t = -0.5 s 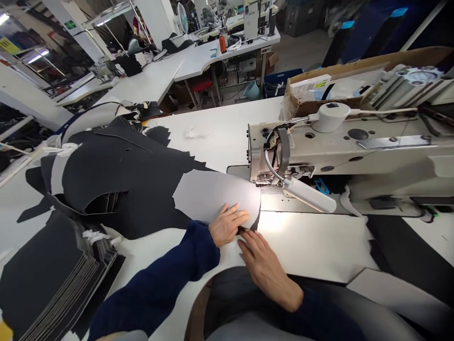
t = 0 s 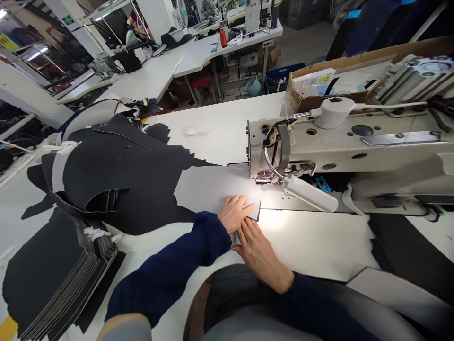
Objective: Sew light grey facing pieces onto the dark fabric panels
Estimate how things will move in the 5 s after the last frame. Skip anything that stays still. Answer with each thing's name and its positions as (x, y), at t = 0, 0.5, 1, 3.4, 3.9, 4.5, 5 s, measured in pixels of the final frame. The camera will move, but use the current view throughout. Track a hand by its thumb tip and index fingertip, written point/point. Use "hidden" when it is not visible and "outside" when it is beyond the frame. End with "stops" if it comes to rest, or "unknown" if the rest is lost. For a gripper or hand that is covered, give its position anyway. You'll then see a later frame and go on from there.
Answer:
light grey facing piece: (216, 191) (215, 184) (216, 175) hidden hidden hidden hidden
light grey facing piece with dark back: (41, 263) (41, 263) (41, 263) (41, 263) (41, 263) (41, 263) (28, 256)
large dark fabric panel: (94, 164) (94, 164) (94, 164) (94, 164) (94, 164) (83, 174) (86, 178)
left hand: (245, 215)/(253, 208) (248, 205)/(251, 205) (252, 190)/(253, 188) outside (274, 263)/(284, 249) (58, 296)/(43, 279) (41, 292)/(45, 276)
right hand: (232, 244)/(236, 224) (236, 224)/(239, 209) (244, 207)/(241, 195) unknown

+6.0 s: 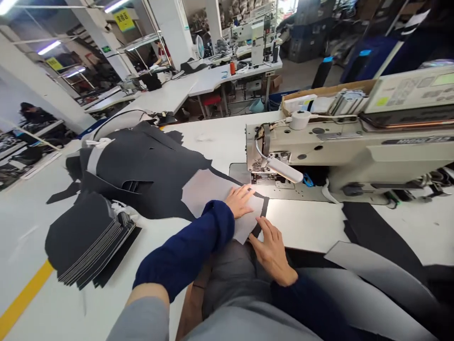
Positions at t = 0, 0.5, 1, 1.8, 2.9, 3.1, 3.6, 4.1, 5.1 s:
light grey facing piece with dark back: (219, 202) (226, 200) (212, 183) (214, 180) (219, 178) (219, 176) (220, 169) (220, 166) (219, 165)
large dark fabric panel: (165, 178) (182, 177) (170, 165) (172, 159) (183, 155) (183, 155) (179, 155) (175, 155) (163, 156)
left hand: (252, 210)/(257, 194) (259, 195)/(256, 193) (248, 179)/(245, 181) (249, 188)/(250, 181) (244, 199)/(251, 193) (245, 194)/(253, 189) (249, 181)/(253, 177) stops
right hand: (257, 239)/(249, 235) (258, 242)/(251, 241) (250, 217)/(243, 218) (254, 215)/(246, 216) (232, 217)/(237, 205) (235, 210)/(236, 202) (241, 198)/(238, 190) (242, 206)/(239, 197) (242, 207)/(240, 199)

